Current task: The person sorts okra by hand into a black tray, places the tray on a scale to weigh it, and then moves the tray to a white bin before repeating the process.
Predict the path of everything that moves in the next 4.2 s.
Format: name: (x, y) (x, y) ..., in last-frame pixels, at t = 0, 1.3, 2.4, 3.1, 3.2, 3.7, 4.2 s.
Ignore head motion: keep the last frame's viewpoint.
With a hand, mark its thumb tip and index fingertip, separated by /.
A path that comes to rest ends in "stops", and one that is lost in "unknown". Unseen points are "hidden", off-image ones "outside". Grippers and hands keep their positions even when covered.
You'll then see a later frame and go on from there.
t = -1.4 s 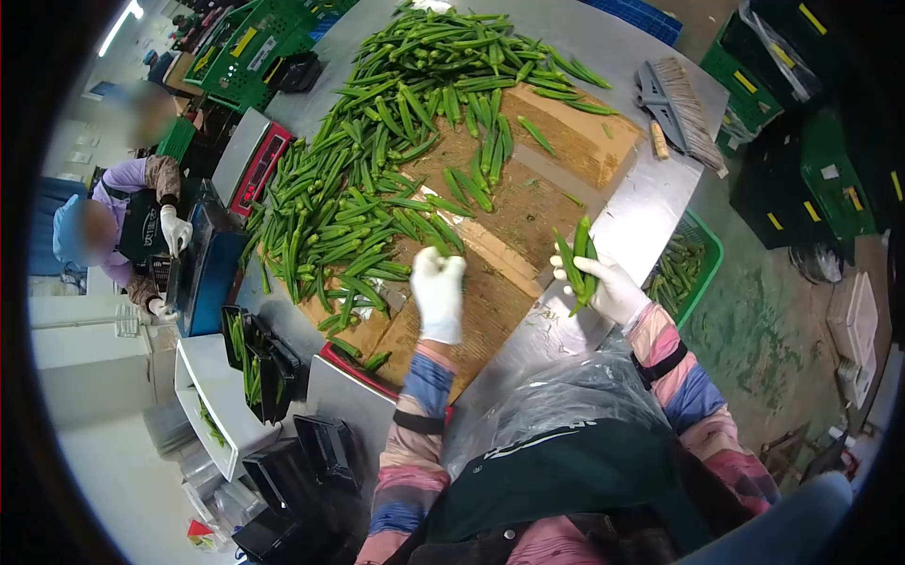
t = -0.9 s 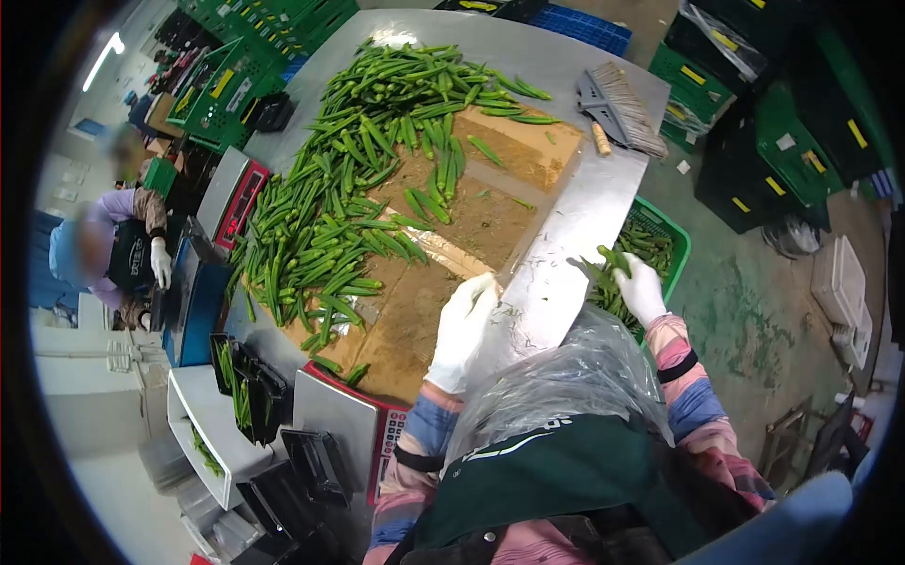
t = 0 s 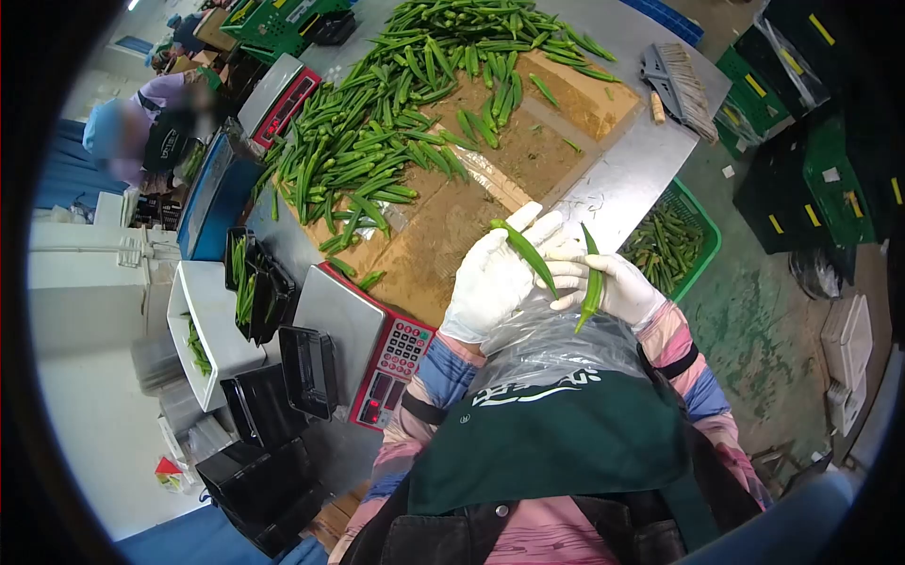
wooden-handled knife: (656, 105) (656, 105) (656, 105) (656, 105) (656, 105) (659, 104) (668, 141)
okra pod: (526, 253) (282, 364) (312, 374) stops
left hand: (502, 228)/(539, 207) (290, 379)/(273, 372) (441, 325)/(427, 308) (451, 301)/(440, 288) (448, 287)/(437, 274) (436, 252)/(425, 244) (448, 227)/(437, 220)
right hand: (585, 256)/(548, 255) (545, 304)/(542, 285) (593, 246)/(609, 210) (610, 214)/(613, 208) (638, 172)/(637, 173) (656, 121)/(663, 119) (673, 171)/(678, 164)

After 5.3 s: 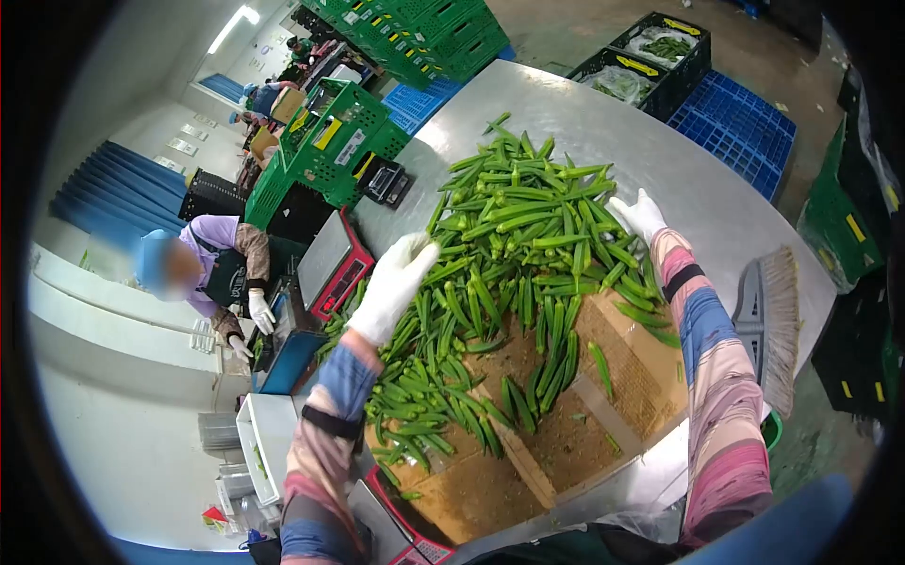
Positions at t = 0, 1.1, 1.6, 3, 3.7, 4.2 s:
heap of okra: (526, 215) (453, 404) (478, 493) outside stops
left hand: (434, 249)/(430, 240) (442, 417)/(426, 385) (494, 540)/(479, 513) (482, 564)/(475, 552) (462, 564)/(461, 558) (470, 563)/(470, 556)
right hand: (610, 201)/(644, 186) (470, 421)/(455, 391) (551, 489)/(532, 483) (676, 532)/(681, 522) (503, 546)/(504, 534) (544, 544)/(532, 535)

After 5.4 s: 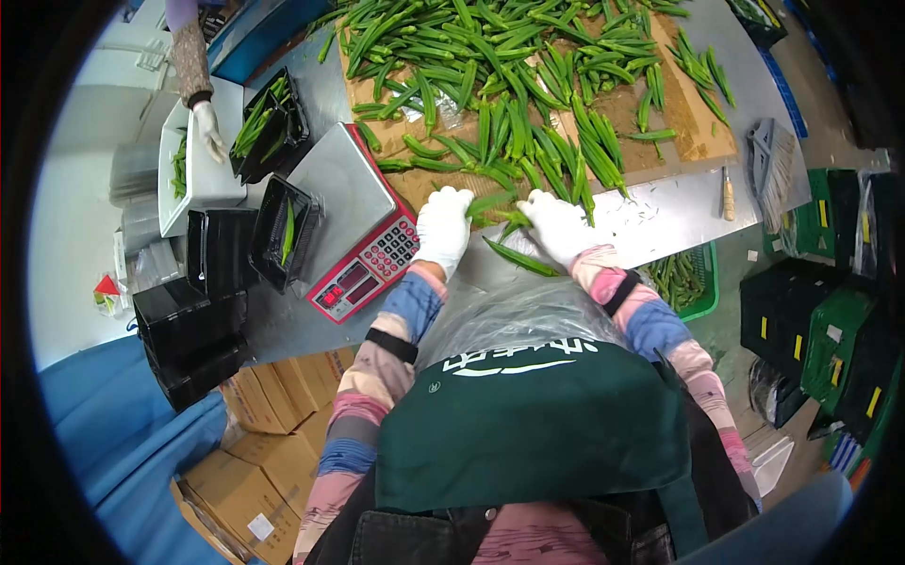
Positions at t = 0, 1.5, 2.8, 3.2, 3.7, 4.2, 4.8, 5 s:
bunch of okra: (485, 205) (528, 236) (450, 149) (529, 115) (568, 158) (536, 106) (504, 187) (502, 190)
bunch of okra: (515, 219) (582, 202) (666, 176) (614, 130) (594, 162) (627, 176) (576, 191) (575, 193)
left hand: (465, 216)/(467, 202) (524, 220)/(546, 217) (475, 167)/(469, 160) (530, 130)/(511, 118) (556, 151)/(564, 141) (559, 132)/(560, 122) (524, 193)/(536, 174) (524, 194)/(538, 176)
right hand: (528, 219)/(523, 207) (550, 207)/(549, 215) (646, 179)/(644, 173) (608, 147)/(628, 129) (593, 185)/(607, 151) (612, 180)/(604, 173) (575, 213)/(559, 197) (574, 215)/(559, 199)

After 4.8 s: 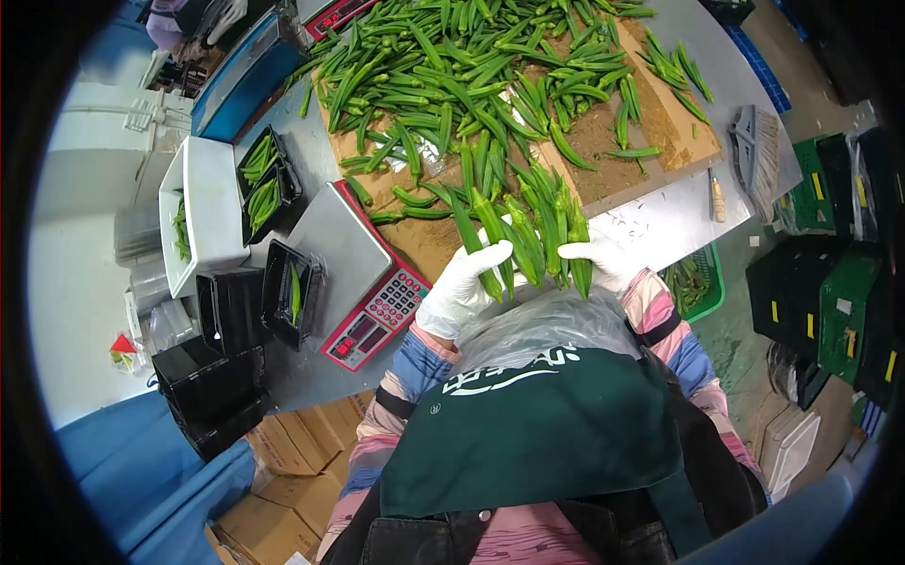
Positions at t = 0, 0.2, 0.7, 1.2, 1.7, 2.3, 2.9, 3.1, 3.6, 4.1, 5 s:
bunch of okra: (488, 240) (487, 243) (612, 213) (575, 192) (620, 219) (510, 241) (539, 244) (539, 220) (482, 236) (438, 242) (449, 244)
bunch of okra: (560, 229) (559, 230) (754, 287) (678, 273) (684, 256) (648, 267) (582, 251) hidden hidden hidden hidden
left hand: (506, 245)/(517, 221) (506, 247)/(520, 223) (625, 241)/(620, 221) (579, 215)/(565, 193) (651, 256)/(644, 238) (529, 269)/(520, 252) (544, 248)/(560, 222) (557, 261)/(554, 226) (454, 246)/(505, 217) (396, 263)/(457, 224) (392, 255)/(454, 212)
right hand: (560, 252)/(544, 237) (560, 253)/(545, 237) (754, 300)/(747, 268) (682, 278)/(665, 247) (689, 260)/(670, 227) (649, 267)/(631, 242) (590, 237)/(570, 228) (546, 249)/(569, 216) (583, 224)/(539, 218) (517, 244)/(496, 240) (477, 270)/(471, 262)

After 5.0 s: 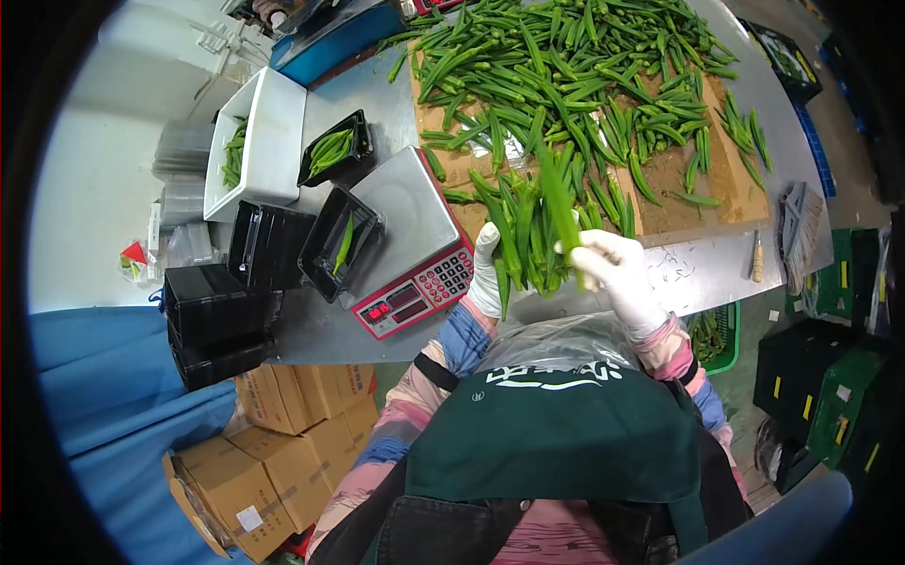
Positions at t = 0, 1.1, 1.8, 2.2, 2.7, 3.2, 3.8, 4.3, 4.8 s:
bunch of okra: (526, 233) (519, 218) (538, 232) (315, 227) (343, 247) stops
left hand: (485, 223)/(543, 204) (477, 215)/(545, 180) (485, 211)/(562, 182) (290, 237)/(322, 186) (314, 234)/(292, 219) (302, 287)/(294, 280) (411, 258)/(403, 233) (459, 289)/(454, 265) (515, 305)/(514, 277)
right hand: (569, 256)/(561, 249) (544, 263)/(555, 236) (658, 241)/(646, 233) (739, 326)/(748, 321) (590, 262)/(611, 256) (619, 259)/(619, 265) (556, 278)/(552, 270) (601, 250)/(609, 232) (610, 251)/(618, 248)

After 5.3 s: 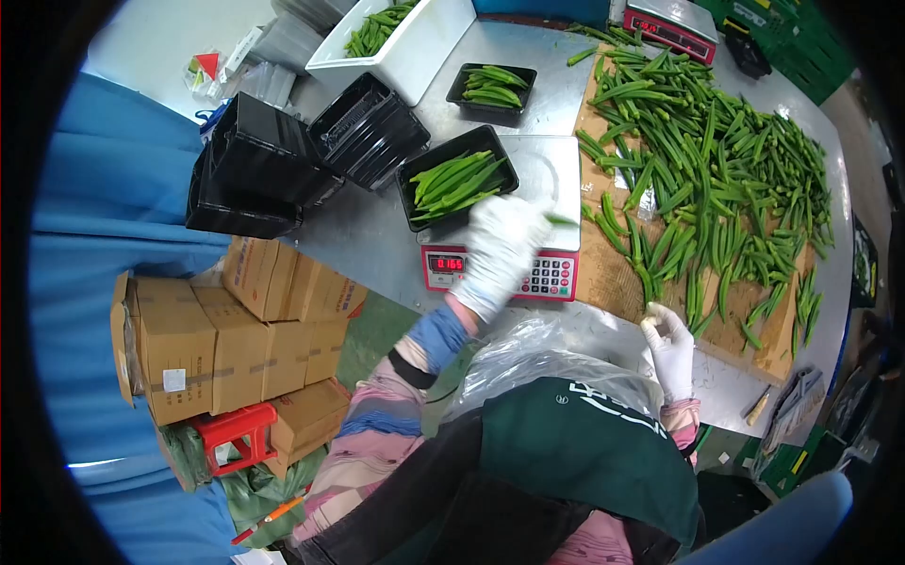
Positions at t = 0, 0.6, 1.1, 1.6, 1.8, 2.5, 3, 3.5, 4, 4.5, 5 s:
black plastic tray: (457, 179) (457, 179) (466, 177) (495, 84) stops
black plastic tray: hidden hidden hidden hidden hidden (329, 99) (516, 189) stops
bunch of okra: (455, 184) (455, 184) (466, 180) (495, 86) (491, 78) stops
small bunch of okra: hidden hidden hidden hidden hidden hidden (696, 329) (734, 298) (734, 304) (698, 290) (719, 299)
small bunch of okra: hidden hidden hidden hidden hidden hidden hidden hidden (695, 247) (661, 224) (679, 240)
left hand: (543, 226)/(547, 210) (367, 192)/(372, 192) (418, 190)/(419, 204) (457, 85)/(450, 91) (452, 72)/(444, 57) (331, 107)/(331, 104) (520, 219)/(522, 204) (688, 238)/(686, 226) (701, 242)/(702, 241) (672, 237)/(664, 229) (681, 254)/(670, 227)
right hand: (642, 325)/(648, 309) (627, 330)/(628, 322) (619, 320)/(622, 310) (627, 322)/(632, 314) (625, 326)/(631, 317) (622, 341)/(628, 336) (681, 346)/(700, 341) (726, 314)/(737, 307) (733, 314)/(727, 306) (693, 305)/(709, 298) (710, 310)/(714, 301)

